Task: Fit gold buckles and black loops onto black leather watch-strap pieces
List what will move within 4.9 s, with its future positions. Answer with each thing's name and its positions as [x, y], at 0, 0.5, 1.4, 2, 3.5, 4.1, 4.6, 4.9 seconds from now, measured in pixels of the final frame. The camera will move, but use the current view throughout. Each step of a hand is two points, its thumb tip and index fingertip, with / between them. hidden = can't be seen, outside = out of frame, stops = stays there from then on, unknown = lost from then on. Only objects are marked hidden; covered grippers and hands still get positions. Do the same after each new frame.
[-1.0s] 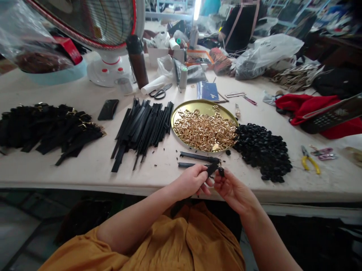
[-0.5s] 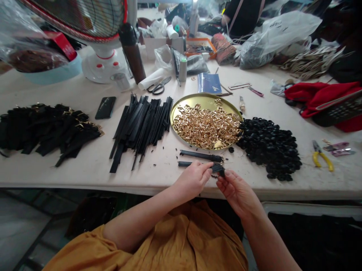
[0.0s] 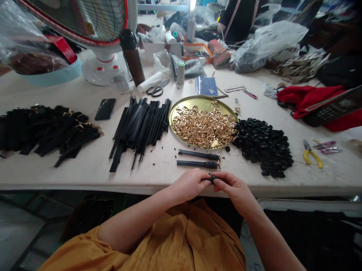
black leather strap piece: [208, 180] [212, 175] [199, 156] [200, 165] [205, 178] [207, 175] [212, 175] [212, 179]
gold buckle: hidden hidden [222, 140] [207, 171] [213, 185] [218, 171] [208, 176] [209, 181]
left hand: [210, 183]/[214, 183] [207, 183]/[208, 167] [197, 160]/[196, 165] [206, 172]/[203, 172] [211, 187]/[208, 190] [202, 180]/[203, 187] [209, 182]/[208, 185] [211, 185]/[208, 190]
right hand: [215, 179]/[212, 175] [209, 177]/[209, 181] [223, 139]/[222, 141] [204, 171]/[205, 171] [212, 192]/[213, 184] [220, 175]/[221, 169] [212, 179]/[212, 182] [216, 179]/[214, 187]

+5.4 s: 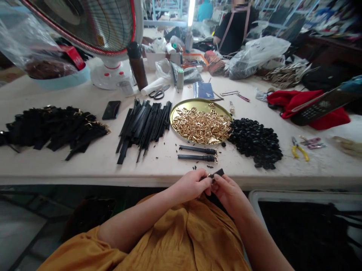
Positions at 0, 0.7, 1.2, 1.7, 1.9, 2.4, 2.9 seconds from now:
black leather strap piece: [215, 175] [212, 171] [212, 160] [213, 154] [210, 155] [203, 156] [206, 153]
gold buckle: [211, 177] [205, 172] [207, 160] [209, 155] [207, 155] hidden hidden
small black loop: hidden hidden hidden hidden hidden [224, 142] [216, 153]
left hand: [212, 181]/[210, 187] [208, 175]/[206, 181] [212, 162]/[205, 167] [213, 157]/[209, 163] [211, 158]/[210, 154] [206, 157]/[206, 160] [208, 157]/[209, 158]
right hand: [215, 175]/[213, 181] [211, 173]/[210, 174] [213, 161]/[212, 165] [212, 155]/[212, 157] [214, 158]/[210, 158] [222, 143]/[223, 143] [218, 156]/[218, 153]

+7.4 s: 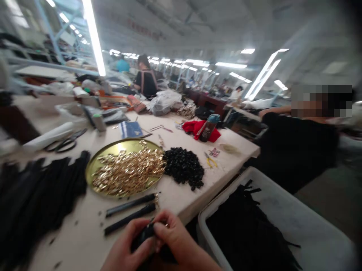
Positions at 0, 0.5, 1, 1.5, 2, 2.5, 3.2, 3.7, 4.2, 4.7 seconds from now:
black leather strap piece: [144, 235] [136, 252] [134, 264] [133, 267] [130, 215] [126, 215] stops
small black loop: hidden [152, 241] [148, 251] [149, 253] hidden hidden hidden hidden hidden hidden
black leather strap piece: hidden hidden hidden hidden hidden hidden [125, 250] [134, 233] [143, 228] [146, 230]
right hand: [154, 225]/[155, 224] [151, 242]/[155, 241] [151, 254]/[151, 255] [153, 250]/[149, 244] [147, 208]/[150, 204] [151, 207]/[153, 200] [162, 240]/[159, 235] [161, 234]/[161, 231] [169, 224]/[168, 219] [172, 228]/[171, 223]

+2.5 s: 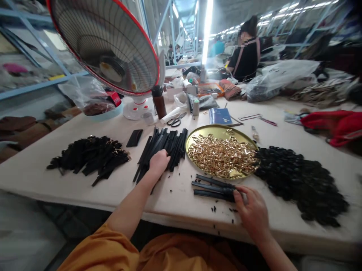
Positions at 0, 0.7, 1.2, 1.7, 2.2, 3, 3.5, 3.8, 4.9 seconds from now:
black leather strap piece: hidden [213, 211] [219, 205] [226, 207] [230, 211] [217, 182] [223, 197] [217, 196] [226, 199]
left hand: [170, 158]/[167, 157] [204, 193]/[203, 190] [208, 193]/[208, 188] [211, 196]/[211, 190] [215, 200]/[214, 194] [217, 190]/[218, 193] [222, 204]/[220, 210] [217, 205]/[216, 209] [225, 209]/[223, 213]
right hand: [237, 195]/[238, 190] [256, 235]/[247, 226] [249, 227]/[245, 223] [260, 226]/[255, 219] [263, 232]/[258, 226] [303, 221]/[302, 218] [296, 208]/[294, 206] [330, 220]/[327, 216] [324, 211]/[326, 204]

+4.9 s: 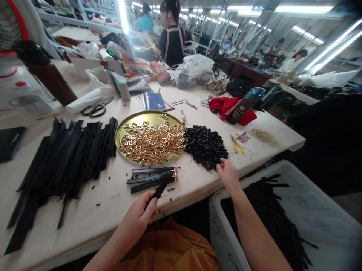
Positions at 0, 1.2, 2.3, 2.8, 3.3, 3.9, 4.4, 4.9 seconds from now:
black leather strap piece: [160, 188] [159, 192] [168, 192] [161, 191] [164, 202] [156, 181] [144, 175] [147, 184]
small black loop: hidden [209, 154] [178, 179] [175, 180] [170, 196] hidden hidden hidden
gold buckle: hidden hidden hidden hidden hidden [171, 153] [167, 157] [156, 198]
left hand: [158, 199]/[159, 203] [156, 203]/[158, 208] [161, 200]/[162, 209] [158, 201]/[162, 206] [159, 207]/[162, 213] [150, 186]/[152, 197] [146, 181]/[149, 185] [152, 194]/[150, 200]
right hand: [219, 165]/[219, 160] [209, 154]/[209, 155] [179, 182]/[176, 173] [177, 179]/[179, 178] [169, 197]/[171, 189] [171, 155]/[172, 156] [165, 157]/[167, 162] [157, 203]/[159, 197]

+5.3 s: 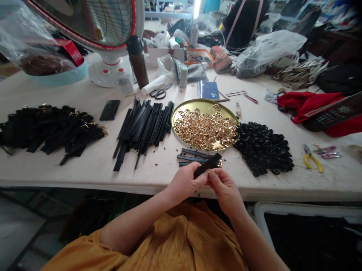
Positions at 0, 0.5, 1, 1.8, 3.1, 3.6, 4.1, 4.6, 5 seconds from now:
black leather strap piece: [206, 166] [207, 167] [207, 170] [206, 168] [211, 177] [213, 179] [212, 178] [215, 181] [215, 175]
gold buckle: [208, 172] [209, 177] [210, 180] [211, 180] [204, 179] [207, 184] [208, 186] [208, 183] [211, 177]
left hand: [209, 174]/[205, 177] [207, 175]/[206, 179] [211, 178]/[210, 182] [208, 177]/[208, 180] [208, 185]/[207, 193] [210, 186]/[208, 195] [207, 182]/[208, 194] [211, 188]/[209, 197] [215, 182]/[210, 190]
right hand: [211, 173]/[208, 177] [212, 171]/[210, 176] [213, 176]/[211, 180] [213, 173]/[212, 179] [209, 180]/[208, 183] [213, 181]/[211, 185] [212, 179]/[212, 184] [213, 182]/[215, 187] [214, 176]/[211, 178]

